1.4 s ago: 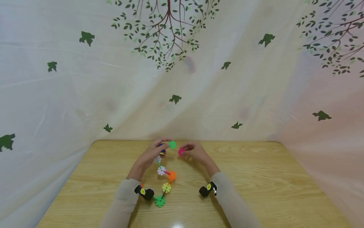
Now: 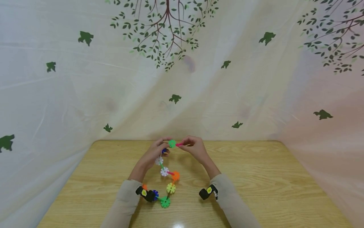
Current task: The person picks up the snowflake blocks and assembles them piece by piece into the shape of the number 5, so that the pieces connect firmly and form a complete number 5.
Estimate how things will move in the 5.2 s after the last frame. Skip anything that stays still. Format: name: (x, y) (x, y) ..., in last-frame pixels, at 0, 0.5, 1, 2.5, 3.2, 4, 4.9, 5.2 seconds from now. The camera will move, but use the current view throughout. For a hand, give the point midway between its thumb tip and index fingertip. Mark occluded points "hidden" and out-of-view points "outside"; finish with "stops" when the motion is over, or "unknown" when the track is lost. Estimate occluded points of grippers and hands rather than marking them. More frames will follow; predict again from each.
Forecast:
multicolored snowflake block chain: (164, 172) (167, 174) (167, 175) (161, 172) (156, 172) stops
pink snowflake block: (179, 144) (180, 145) (180, 146) (175, 146) (168, 145) stops
yellow snowflake block: hidden hidden hidden hidden (161, 152) (161, 152) (166, 157) (170, 159)
left hand: (171, 141) (173, 143) (174, 144) (169, 144) (164, 142) (162, 141) (163, 140) (165, 140)
right hand: (180, 145) (181, 145) (180, 147) (176, 148) (171, 155) (162, 153) (167, 157) (172, 158)

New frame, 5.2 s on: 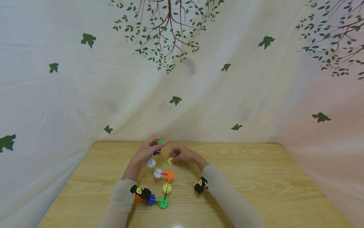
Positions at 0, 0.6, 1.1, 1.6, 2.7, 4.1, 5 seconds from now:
multicolored snowflake block chain: (158, 174) (160, 176) (160, 177) (160, 176) (162, 176) (164, 178) (168, 179)
pink snowflake block: (168, 144) (171, 147) (172, 148) (172, 148) (175, 148) (178, 149) (183, 152)
yellow snowflake block: (170, 161) (180, 156) (183, 150) (180, 149) (179, 149) (181, 150) (188, 153)
left hand: (166, 142) (169, 144) (170, 145) (171, 145) (173, 146) (176, 148) (168, 153)
right hand: (172, 160) (181, 155) (185, 149) (182, 148) (181, 147) (183, 148) (188, 151)

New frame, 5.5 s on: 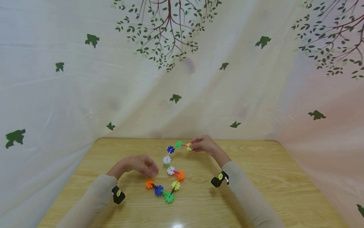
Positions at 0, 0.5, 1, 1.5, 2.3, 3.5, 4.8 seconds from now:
multicolored snowflake block chain: (171, 170) (173, 171) (176, 170) (178, 167) (178, 166) (180, 163) (180, 163)
pink snowflake block: (185, 146) (188, 146) (195, 150) (202, 157) (205, 166) (206, 172) (206, 172)
yellow snowflake block: (189, 147) (192, 148) (199, 152) (205, 160) (207, 170) (206, 177) (206, 178)
left hand: (156, 174) (154, 181) (156, 170) (161, 159) (160, 158) (166, 148) (157, 164)
right hand: (190, 145) (194, 145) (201, 150) (208, 160) (209, 170) (209, 177) (200, 158)

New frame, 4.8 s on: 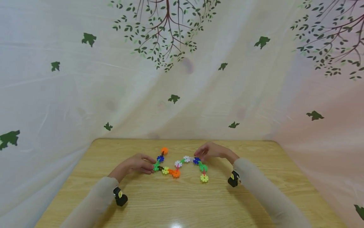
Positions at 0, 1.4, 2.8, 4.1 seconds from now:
pink snowflake block: (204, 173) (196, 187) (188, 189) (183, 189)
yellow snowflake block: (204, 179) (192, 191) (183, 192) (178, 192)
left hand: (155, 165) (162, 152) (167, 148) (168, 147)
right hand: (199, 158) (201, 173) (198, 176) (195, 178)

